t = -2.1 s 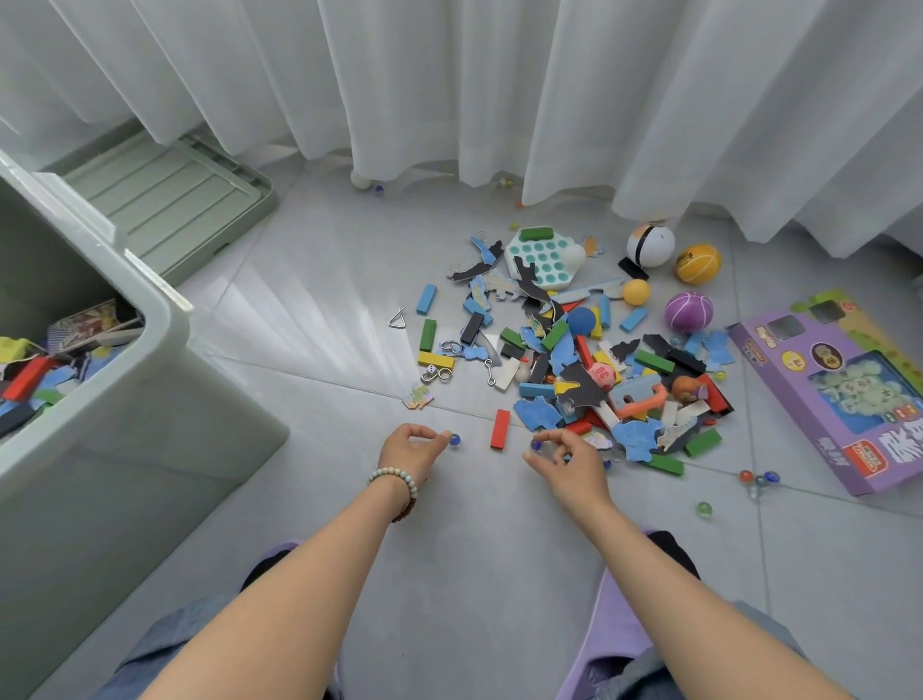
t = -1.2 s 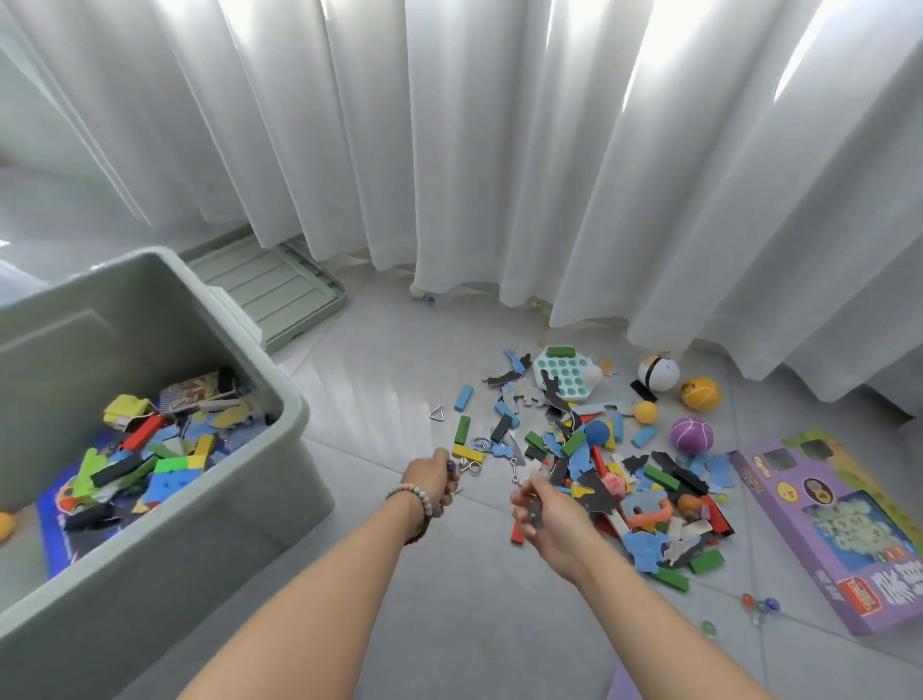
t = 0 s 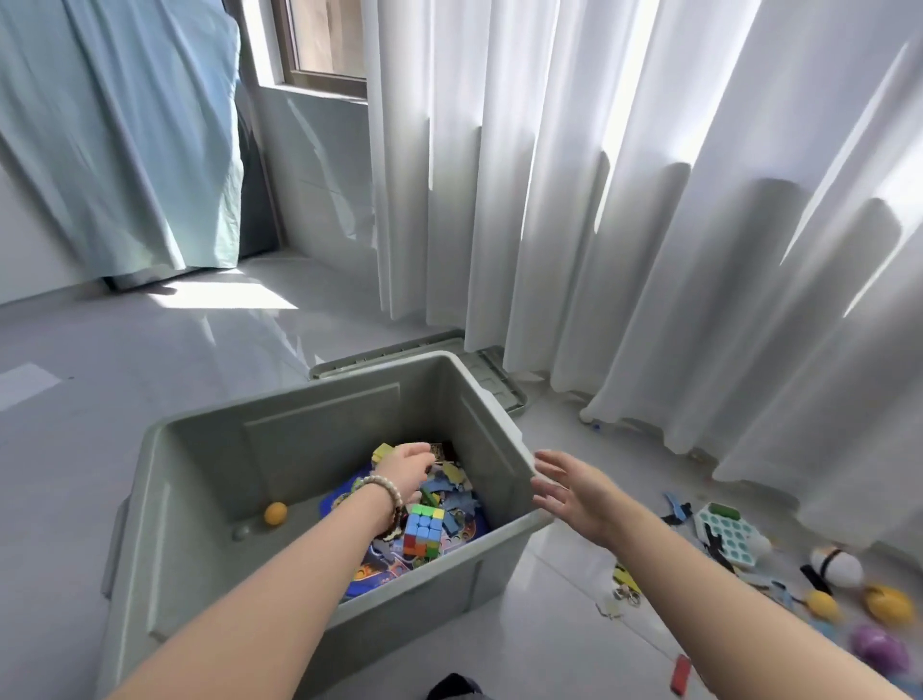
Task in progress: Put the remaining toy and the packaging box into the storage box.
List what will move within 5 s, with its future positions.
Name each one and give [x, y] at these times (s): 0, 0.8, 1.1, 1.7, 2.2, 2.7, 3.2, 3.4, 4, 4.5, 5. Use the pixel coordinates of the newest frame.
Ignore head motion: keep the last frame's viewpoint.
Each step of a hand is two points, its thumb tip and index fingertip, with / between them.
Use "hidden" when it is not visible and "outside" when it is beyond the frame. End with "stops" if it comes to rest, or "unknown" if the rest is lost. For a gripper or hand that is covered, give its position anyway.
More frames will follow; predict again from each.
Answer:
cluster of blue and clear marbles: outside outside outside outside outside outside outside outside outside outside [810, 678]
left hand: [429, 457]/[434, 450] outside/[860, 688] outside outside outside outside outside outside outside [857, 692]/outside [810, 649]/[822, 671]
right hand: [539, 453]/[532, 455] outside outside outside outside outside outside outside outside outside outside

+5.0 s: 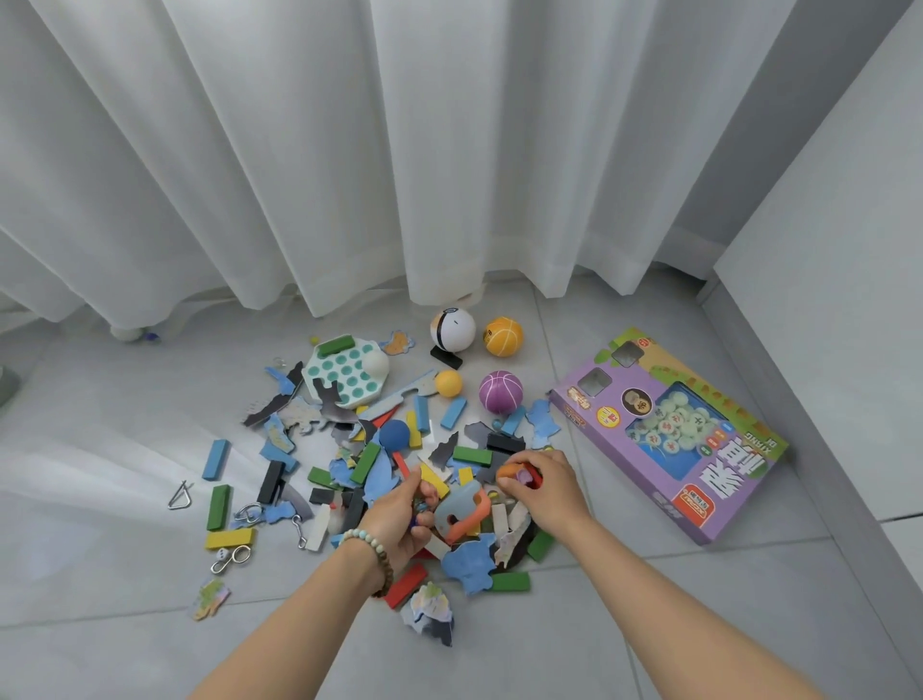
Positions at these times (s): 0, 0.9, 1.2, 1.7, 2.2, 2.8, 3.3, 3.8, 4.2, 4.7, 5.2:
cluster of blue and clear marbles: [421, 505] outside hidden hidden hidden hidden hidden hidden hidden hidden hidden
small orange round toy: [516, 473] outside hidden outside hidden hidden hidden hidden hidden hidden hidden
blue and orange plastic toy: [463, 512] [463, 512] [463, 512] [463, 512] [463, 512] [463, 512] [463, 510] [455, 488] [450, 491] [345, 396] outside
dark gray puzzle piece: [401, 524] [401, 524] [401, 524] [401, 524] [401, 524] [401, 524] [401, 524] [413, 517] [419, 517] [282, 426] outside
yellow block: hidden hidden hidden hidden hidden [360, 533] [372, 531] [385, 524] [387, 519] [198, 444] hidden
left hand: [420, 465]/[425, 491] outside unknown
right hand: [501, 481]/[503, 464] outside unknown

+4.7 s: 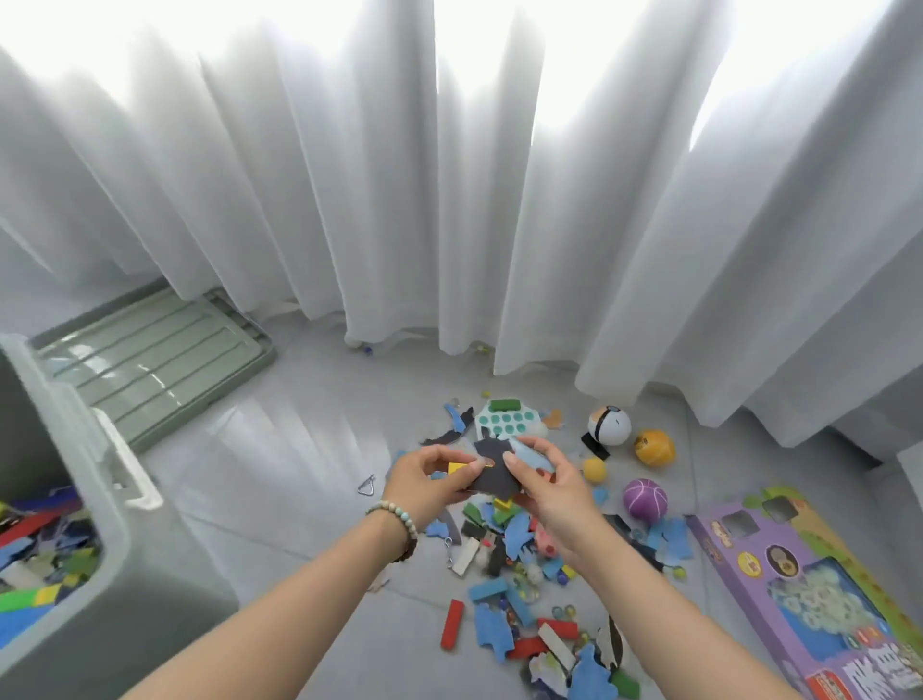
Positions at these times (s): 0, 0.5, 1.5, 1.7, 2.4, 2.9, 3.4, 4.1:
blue and orange plastic toy: [531, 456] [152, 443] [34, 503] stops
dark gray puzzle piece: [496, 469] [15, 501] hidden hidden hidden hidden hidden hidden
yellow block: [459, 468] outside hidden hidden hidden hidden hidden hidden
pink round toy: [547, 540] [547, 540] [547, 540] [547, 540] [543, 532] [540, 545] [536, 516] [556, 480]
small white toy: hidden hidden hidden hidden hidden hidden [503, 528] [450, 494]
small blue ball: [537, 482] [537, 482] [537, 482] [537, 482] [537, 482] [537, 482] [537, 482] [548, 466]
left hand: [482, 464]/[475, 465] outside [19, 459]/[35, 417] [252, 466]/[252, 428] [482, 541]/[472, 517] [489, 542]/[480, 531] [484, 500]/[506, 518] [460, 459]/[461, 474]
right hand: [503, 457]/[509, 442] outside/[13, 457] [277, 414]/[289, 393] [442, 473]/[450, 447] [524, 551]/[536, 513] [516, 560]/[530, 534] [507, 511]/[513, 513] [533, 469]/[554, 455]

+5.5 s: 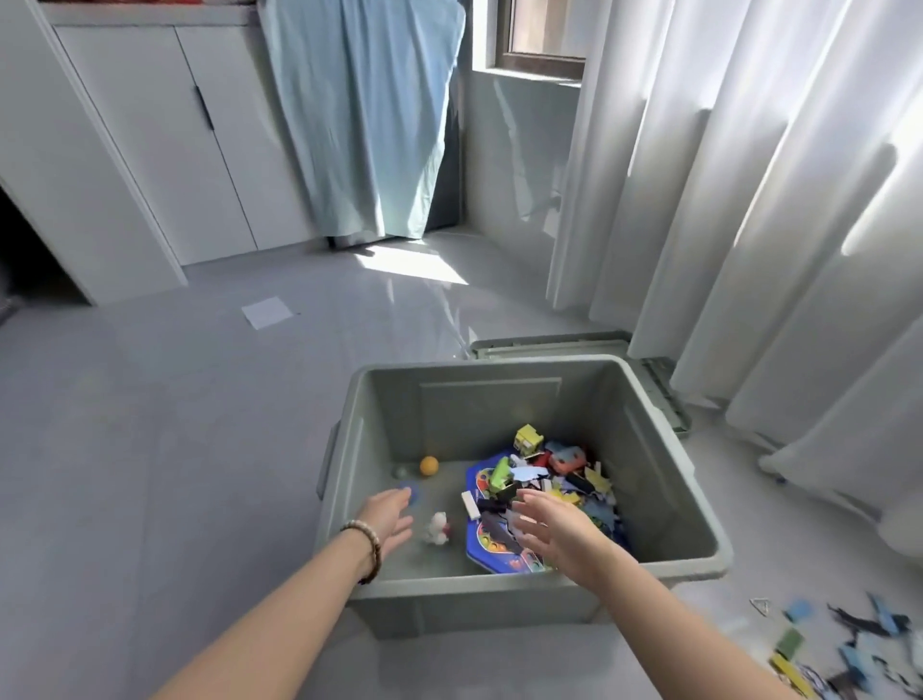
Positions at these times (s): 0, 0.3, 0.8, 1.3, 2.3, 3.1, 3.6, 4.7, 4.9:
left hand: [410, 494]/[411, 494] [467, 477]/[467, 470] [812, 542]/[789, 521] outside outside outside outside outside outside
right hand: [523, 500]/[515, 494] [592, 496]/[586, 486] outside outside outside outside outside outside outside

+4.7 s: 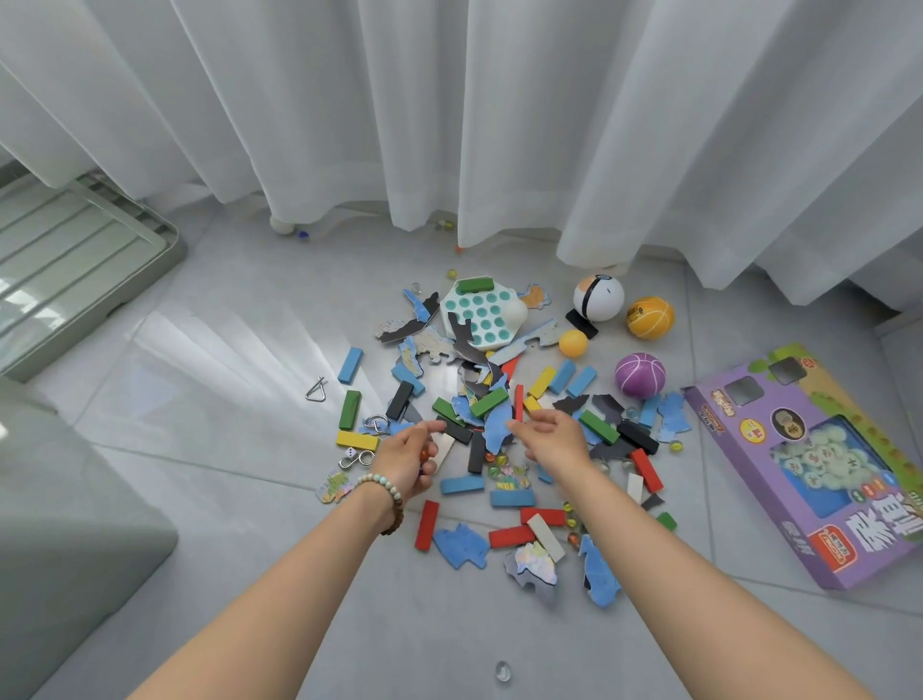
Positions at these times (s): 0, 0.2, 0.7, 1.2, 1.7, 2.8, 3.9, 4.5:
few orange and blue marbles: [427, 458] [439, 469] [450, 466] [429, 466] [445, 474] outside hidden hidden
blue dolphin puzzle piece: [498, 426] [493, 420] [490, 404] [486, 413] [467, 413] hidden hidden hidden
left hand: [425, 426]/[445, 430] [437, 445]/[455, 440] [448, 436]/[466, 426] [427, 441]/[441, 433] [447, 442]/[462, 428] outside outside [337, 456]/[316, 439]
right hand: [506, 421]/[527, 416] [478, 424]/[511, 413] [478, 418]/[492, 417] [484, 429]/[483, 439] [467, 428]/[473, 428] outside [179, 276]/[205, 257] [475, 449]/[485, 428]

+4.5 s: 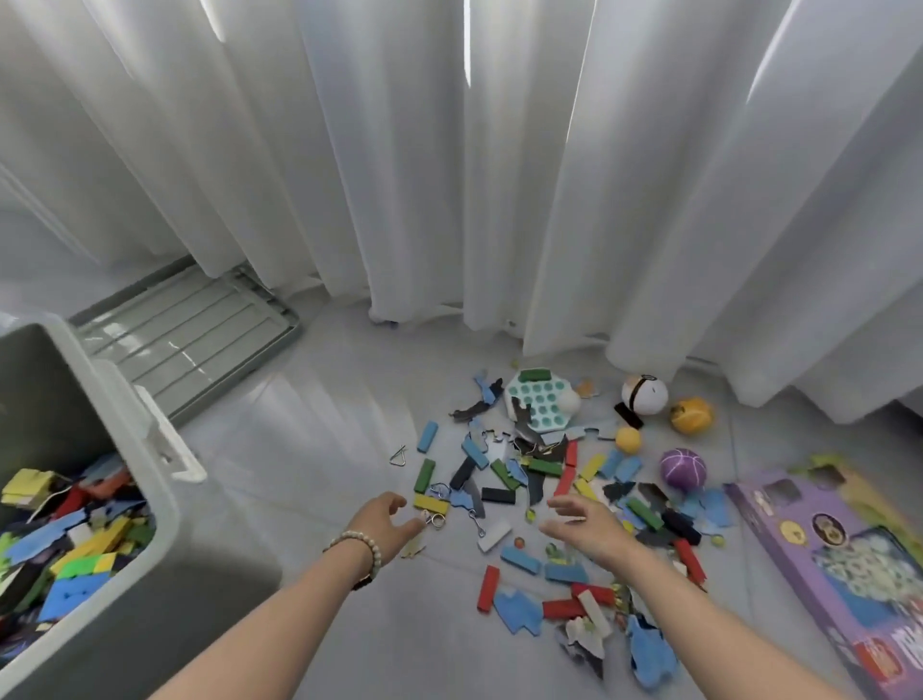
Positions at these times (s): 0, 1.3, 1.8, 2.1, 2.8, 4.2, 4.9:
white block: [493, 537] [464, 485] [444, 497] [432, 504] [404, 521] [379, 506] [365, 513]
metal double-ring puzzle: [431, 520] hidden [426, 525] [430, 522] [418, 499] [388, 497] [375, 503]
twisted metal puzzle: [477, 525] [477, 525] [478, 514] [475, 515] [465, 462] [388, 502] [376, 508]
blue puzzle piece with metal ring: [453, 497] [453, 497] [453, 497] [453, 497] [453, 497] [440, 481] [450, 483]
left hand: [424, 516]/[404, 499] [430, 497]/[444, 491] [422, 507]/[413, 515] [435, 522]/[424, 523] [420, 497]/[430, 492] [381, 467]/[406, 472] [370, 477]/[392, 478]
right hand: [537, 523]/[544, 505] [462, 491]/[471, 490] [482, 518]/[485, 514] [482, 520]/[485, 521] [468, 472]/[468, 483] [420, 470]/[426, 468] [434, 486]/[441, 479]

